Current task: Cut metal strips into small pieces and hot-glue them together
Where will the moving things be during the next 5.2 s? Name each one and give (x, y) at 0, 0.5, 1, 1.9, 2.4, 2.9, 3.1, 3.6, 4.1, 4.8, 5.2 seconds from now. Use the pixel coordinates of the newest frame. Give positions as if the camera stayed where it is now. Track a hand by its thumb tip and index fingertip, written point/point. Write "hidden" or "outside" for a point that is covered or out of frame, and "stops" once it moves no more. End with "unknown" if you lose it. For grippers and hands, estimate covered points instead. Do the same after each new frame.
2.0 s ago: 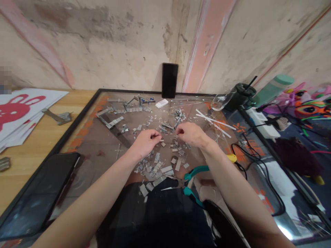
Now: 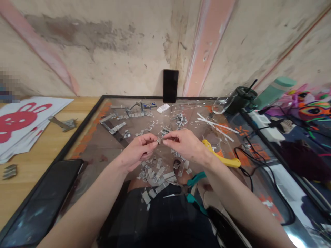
small flat metal piece: (158, 141) (164, 142) (169, 142) (166, 143) (164, 145) (164, 144) (165, 143) (156, 145) (148, 148) (160, 152) (158, 154)
small metal square: hidden hidden hidden (169, 141) (170, 138) (170, 140) hidden hidden hidden (164, 149) (165, 145)
left hand: (159, 143)/(156, 144) (163, 147)/(162, 148) (169, 146)/(165, 151) (170, 151)/(164, 153) (165, 146)/(166, 142) (165, 148)/(163, 145) (166, 145)/(161, 146) (159, 142)/(154, 147) (154, 151)/(150, 152) (163, 149)/(163, 153) (162, 159)/(164, 152)
right hand: (165, 140)/(162, 141) (172, 138)/(170, 139) (180, 139)/(177, 141) (166, 143)/(170, 146) (172, 139)/(173, 141) (172, 143)/(172, 145) (172, 142)/(169, 144) (167, 139)/(169, 147) (180, 151)/(175, 150) (163, 148)/(166, 147) (166, 142)/(168, 146)

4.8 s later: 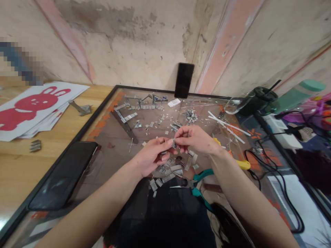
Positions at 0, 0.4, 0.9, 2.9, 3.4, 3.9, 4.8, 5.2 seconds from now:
small flat metal piece: (171, 144) (169, 146) (169, 146) hidden hidden hidden (164, 146) (163, 141)
left hand: (174, 141)/(173, 145) (173, 150)/(175, 145) (172, 142)/(168, 145) unknown
right hand: (174, 141)/(177, 140) (178, 135)/(179, 139) (175, 136)/(175, 145) (174, 141)/(173, 145) (185, 122)/(187, 108) (178, 133)/(176, 125) (167, 145)/(166, 145) (168, 143)/(168, 143)

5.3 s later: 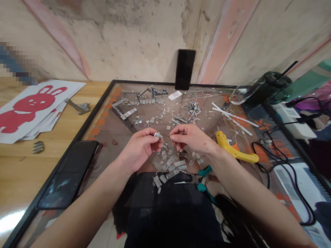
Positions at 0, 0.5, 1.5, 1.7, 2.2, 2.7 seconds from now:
small flat metal piece: (157, 135) (152, 146) hidden hidden hidden hidden
left hand: (161, 140)/(157, 137) (156, 149)/(154, 149) (156, 152)/(156, 153) (159, 152)/(160, 148) (160, 145)/(160, 150) (156, 148)/(151, 152)
right hand: (170, 137)/(171, 139) (167, 152)/(167, 149) (170, 148)/(164, 147) (174, 144)/(171, 143) (174, 141)/(171, 142) (170, 146)/(169, 147)

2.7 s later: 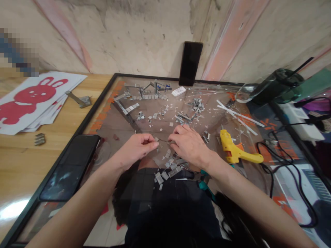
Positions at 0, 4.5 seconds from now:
left hand: (158, 144)/(153, 148) (125, 221)/(139, 219)
right hand: (173, 143)/(171, 144) (169, 157)/(172, 153)

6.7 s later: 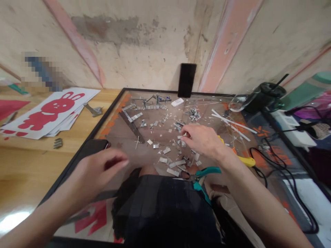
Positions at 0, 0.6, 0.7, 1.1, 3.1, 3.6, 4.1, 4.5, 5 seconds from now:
left hand: (134, 153)/(133, 155) (156, 126)/(157, 126) (156, 124)/(157, 124) (159, 125)/(159, 126) unknown
right hand: (184, 137)/(183, 137) (189, 130)/(190, 131) (189, 129)/(190, 130) (188, 121)/(189, 124) (184, 127)/(184, 131) (191, 119)/(191, 123) (196, 127)/(193, 128) (194, 129)/(191, 130) (194, 128)/(191, 129)

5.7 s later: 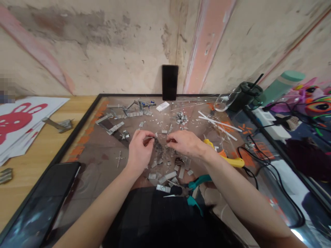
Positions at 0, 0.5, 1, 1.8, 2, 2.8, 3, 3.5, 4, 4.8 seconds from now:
long segmented metal strip: (157, 141) (154, 142) (148, 146) (144, 155) (151, 163) (124, 173) (120, 178) (106, 188) stops
left hand: (152, 140)/(154, 137) (149, 139)/(151, 132) (151, 147)/(152, 143) (131, 157)/(129, 152) (141, 175)/(145, 171) (114, 189)/(121, 186) (106, 192)/(118, 182) (144, 169)/(150, 160) (138, 173)/(141, 173) (149, 181)/(150, 178)
right hand: (168, 145)/(166, 145) (163, 149)/(162, 148) (158, 155)/(163, 147) (172, 154)/(170, 151) (172, 153)/(172, 153) (172, 155)/(170, 155) (173, 155)/(170, 156) (170, 157)/(169, 156) (168, 158)/(168, 156) (169, 160)/(168, 157)

